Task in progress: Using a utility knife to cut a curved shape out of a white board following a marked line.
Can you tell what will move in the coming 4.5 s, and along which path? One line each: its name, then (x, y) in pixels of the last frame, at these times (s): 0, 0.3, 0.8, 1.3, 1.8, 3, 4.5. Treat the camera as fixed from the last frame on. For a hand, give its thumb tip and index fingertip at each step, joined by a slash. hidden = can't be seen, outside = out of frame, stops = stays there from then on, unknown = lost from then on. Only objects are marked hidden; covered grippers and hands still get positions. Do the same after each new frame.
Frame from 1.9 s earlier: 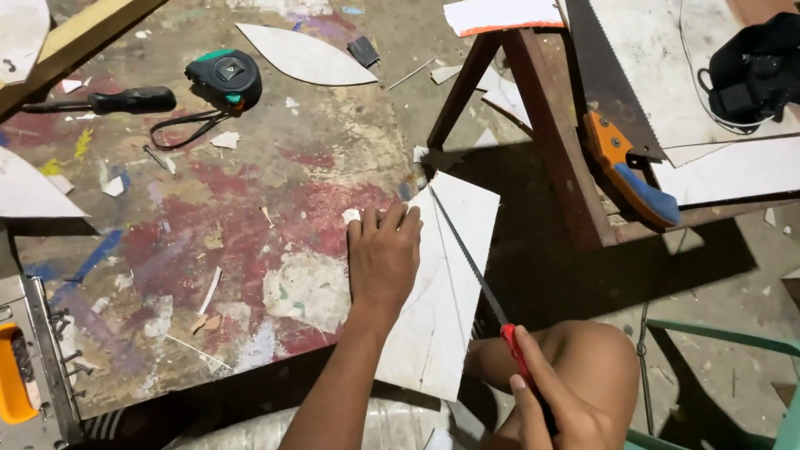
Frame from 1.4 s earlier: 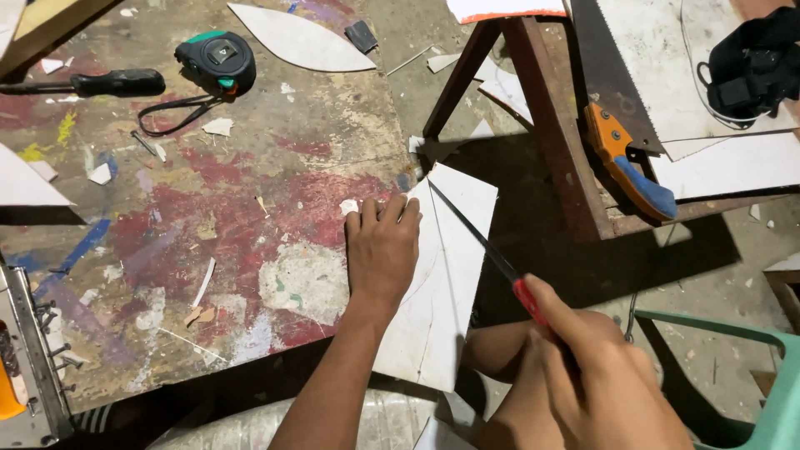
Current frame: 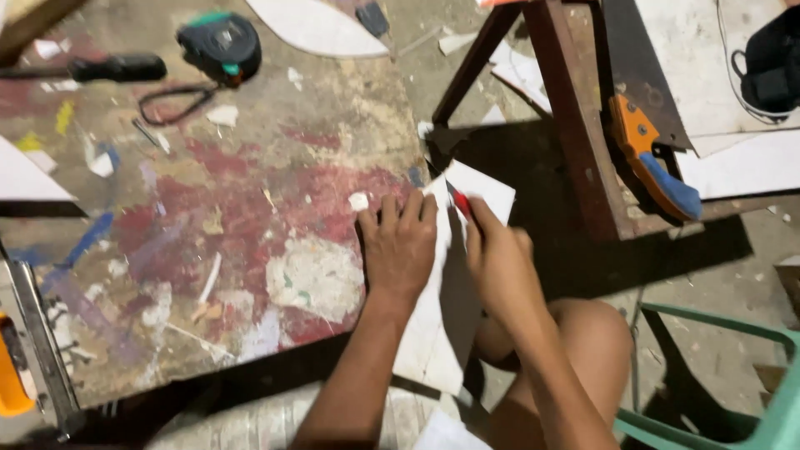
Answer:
red and black handled keyhole saw: (460, 201) (455, 194) (536, 30) (546, 324) (540, 342) (461, 216) (516, 255)
white board with marked curved outline: (445, 278) (451, 275) (449, 273) (451, 274) (450, 277) (447, 271) (514, 328)
left hand: (430, 206)/(426, 201) (436, 205)/(429, 199) (412, 212)/(424, 205) (432, 209)/(427, 200) (428, 210)/(425, 202) (432, 207)/(430, 197) (495, 253)/(488, 207)
right hand: (464, 224)/(466, 195) (465, 224)/(466, 193) (552, 3)/(560, 59) (576, 390)/(567, 336) (570, 416)/(555, 356) (467, 251)/(472, 217) (523, 321)/(512, 312)

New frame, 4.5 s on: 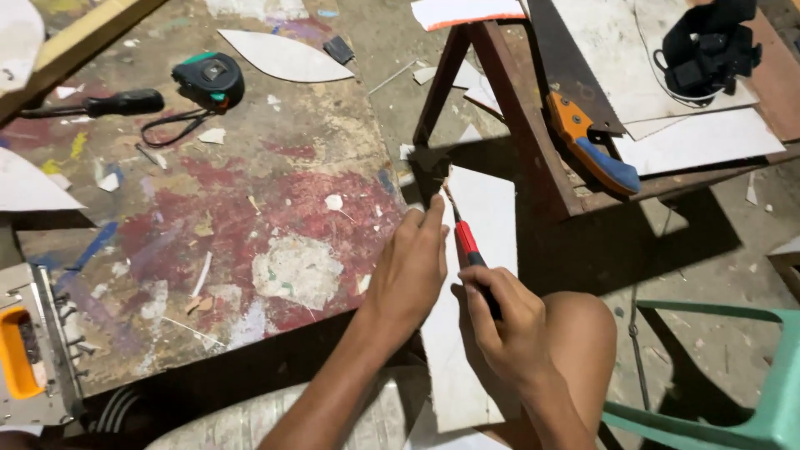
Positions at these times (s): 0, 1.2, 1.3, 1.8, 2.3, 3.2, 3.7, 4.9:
red and black handled keyhole saw: (462, 229) (450, 226) (443, 224) (442, 278) (433, 278) (494, 324) (513, 339) (430, 221)
white board with marked curved outline: (471, 297) (467, 291) (464, 284) (409, 248) (411, 270) (418, 260) (430, 252) (428, 251)
left hand: (447, 231)/(440, 193) (423, 208)/(419, 211) (418, 207)/(416, 215) (381, 191)/(382, 184) (390, 219)/(393, 235) (392, 188)/(385, 160) (379, 228)/(402, 197) (401, 233)/(395, 189)
right hand: (473, 286)/(464, 280) (475, 303)/(454, 298) (468, 306)/(446, 300) (466, 365)/(443, 356) (450, 361)/(432, 347) unknown

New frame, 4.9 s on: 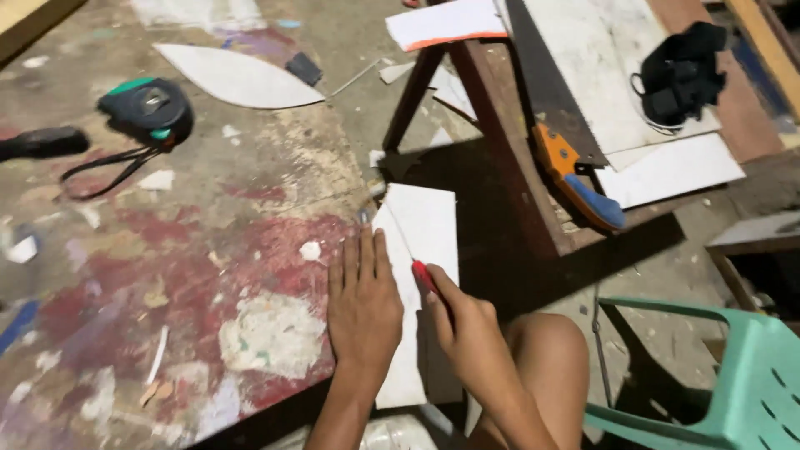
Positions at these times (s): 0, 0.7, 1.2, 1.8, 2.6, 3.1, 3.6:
red and black handled keyhole saw: (419, 269) (433, 284) (457, 305) (458, 307) (555, 355) (522, 376) (523, 331)
white board with marked curved outline: (415, 295) (431, 302) (431, 320) (423, 338) (423, 281) (417, 261) (415, 266)
left hand: (384, 275)/(376, 228) (399, 249)/(384, 211) (397, 247)/(394, 214) (421, 275)/(413, 263) (406, 241)/(388, 210) (371, 228)/(377, 198) (380, 239)/(372, 203)
right hand: (430, 293)/(418, 266) (440, 330)/(445, 302) (468, 363)/(473, 330) (477, 368)/(473, 346) (569, 417)/(562, 374) (560, 422)/(533, 380) (566, 387)/(526, 323)

